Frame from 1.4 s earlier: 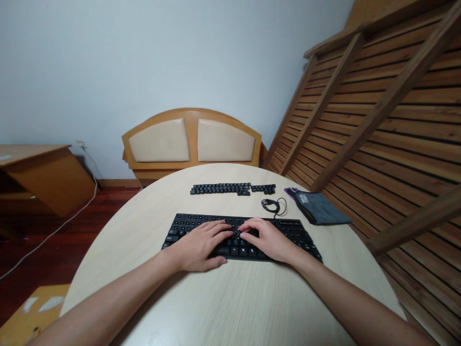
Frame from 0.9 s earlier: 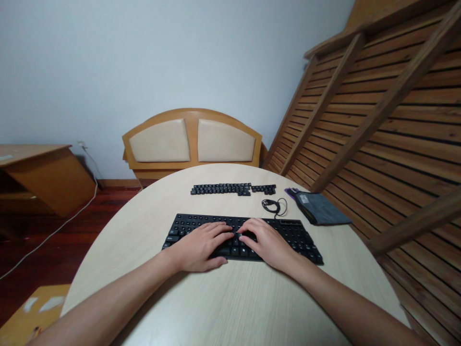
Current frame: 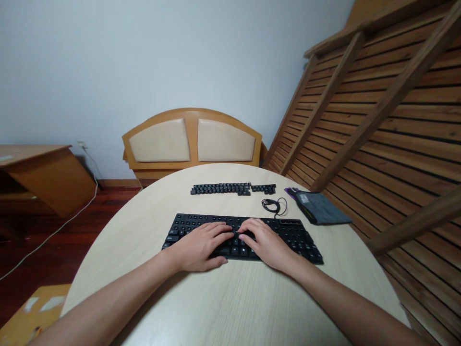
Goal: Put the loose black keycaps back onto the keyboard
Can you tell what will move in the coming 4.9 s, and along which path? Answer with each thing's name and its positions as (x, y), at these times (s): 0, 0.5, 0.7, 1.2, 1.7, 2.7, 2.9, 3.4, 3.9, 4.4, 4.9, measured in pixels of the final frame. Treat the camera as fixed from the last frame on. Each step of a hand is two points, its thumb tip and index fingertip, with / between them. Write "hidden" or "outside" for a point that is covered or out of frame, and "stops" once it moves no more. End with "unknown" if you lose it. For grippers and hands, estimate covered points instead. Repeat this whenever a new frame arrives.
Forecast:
small black keycap: (240, 193) (240, 193) (240, 193) (240, 193) (240, 193) (240, 193) (240, 193) (240, 196) (245, 216) (245, 236) (245, 236)
left hand: (226, 262)/(236, 237) (226, 262)/(236, 237) (226, 262)/(236, 237) (226, 262)/(238, 235) (226, 265)/(239, 238) (228, 263)/(239, 238) (228, 263)/(240, 236) (227, 263)/(240, 236) (227, 260)/(241, 239) (234, 260)/(244, 240) (233, 260)/(248, 239)
right hand: (240, 235)/(238, 235) (240, 233)/(239, 234) (239, 233)/(238, 234) (239, 235)/(237, 235) (241, 231)/(242, 232) (245, 213)/(243, 214) (245, 205)/(243, 197) (243, 198)/(240, 196) (247, 219)/(244, 217) (246, 236)/(241, 233) (246, 235)/(241, 234)

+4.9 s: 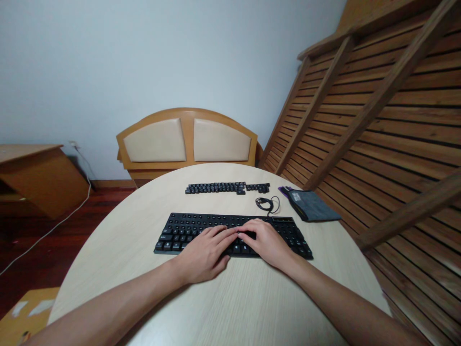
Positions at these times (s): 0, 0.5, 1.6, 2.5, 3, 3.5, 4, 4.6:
wide black keycap: (241, 192) (241, 192) (241, 192) (241, 192) (241, 198) (243, 217) (242, 235) (241, 237)
left hand: (226, 257)/(242, 236) (228, 257)/(236, 235) (229, 259)/(240, 236) (231, 271)/(236, 240) stops
right hand: (239, 233)/(234, 232) (239, 232)/(237, 230) (246, 228)/(247, 215) (245, 202)/(245, 193) (243, 199)/(243, 196) (247, 218)/(242, 217) (244, 235)/(241, 236) (243, 237)/(240, 237)

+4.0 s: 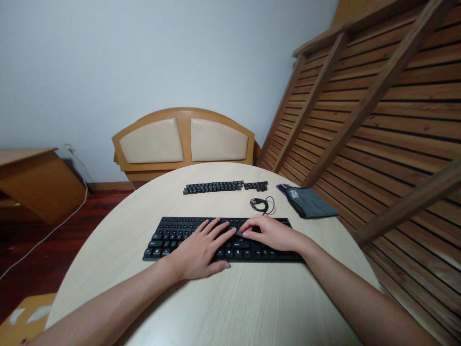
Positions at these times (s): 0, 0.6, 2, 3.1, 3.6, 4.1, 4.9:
black keyboard: (225, 239) (225, 239) (222, 241) (202, 240) stops
small black keycap: (259, 189) (259, 189) (259, 189) (259, 189) (258, 190) (261, 210) (253, 236)
right hand: (242, 234)/(240, 235) (242, 236)/(239, 236) (242, 237)/(242, 220) (267, 196)/(264, 190) (260, 193)/(258, 190) (261, 211)/(258, 211) (253, 240)/(253, 238)

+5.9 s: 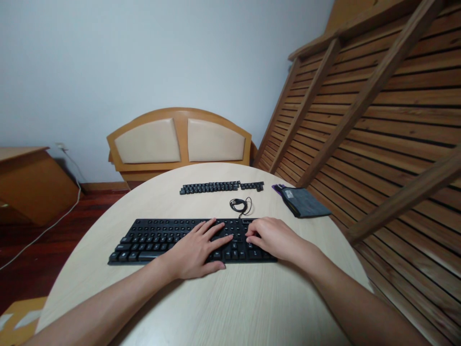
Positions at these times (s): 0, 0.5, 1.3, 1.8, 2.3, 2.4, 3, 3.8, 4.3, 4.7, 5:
small black keycap: (259, 189) (259, 189) (259, 189) (259, 191) (265, 205) (262, 213) (256, 235) stops
right hand: (250, 239)/(251, 241) (250, 239)/(250, 242) (264, 198)/(260, 191) (262, 194)/(259, 191) (266, 205)/(265, 205) (263, 212)/(261, 212) (257, 239)/(256, 239) (255, 241)/(255, 237) (256, 240)/(257, 238) stops

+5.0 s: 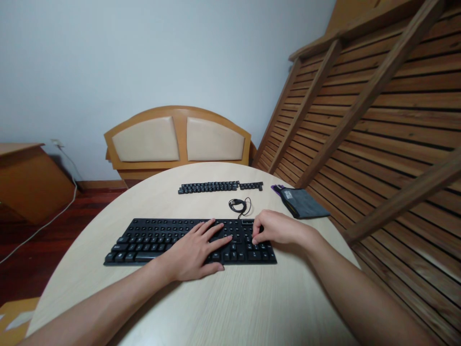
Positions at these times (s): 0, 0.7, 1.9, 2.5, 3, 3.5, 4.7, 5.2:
small black keycap: (261, 188) (261, 188) (261, 187) (261, 200) (267, 212) (262, 233) (262, 239) (262, 239)
right hand: (254, 243)/(255, 242) (261, 191)/(265, 188) (260, 191)/(260, 187) (263, 204)/(261, 201) (267, 213)/(264, 211) (262, 239)/(258, 237) (261, 243)/(261, 242) (262, 244)/(262, 243)

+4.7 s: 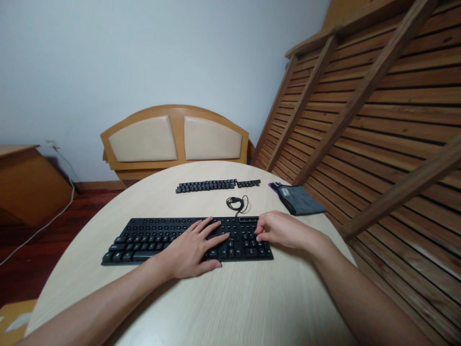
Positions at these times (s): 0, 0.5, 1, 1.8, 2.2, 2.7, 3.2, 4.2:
small black keycap: (258, 184) (258, 184) (258, 184) (259, 184) (261, 189) (261, 211) (256, 227) (256, 230)
right hand: (258, 239)/(258, 238) (259, 241)/(259, 239) (260, 214)/(262, 216) (260, 188)/(259, 182) (262, 191)/(262, 189) (261, 214)/(261, 212) (256, 232)/(256, 231) (254, 230)/(256, 232)

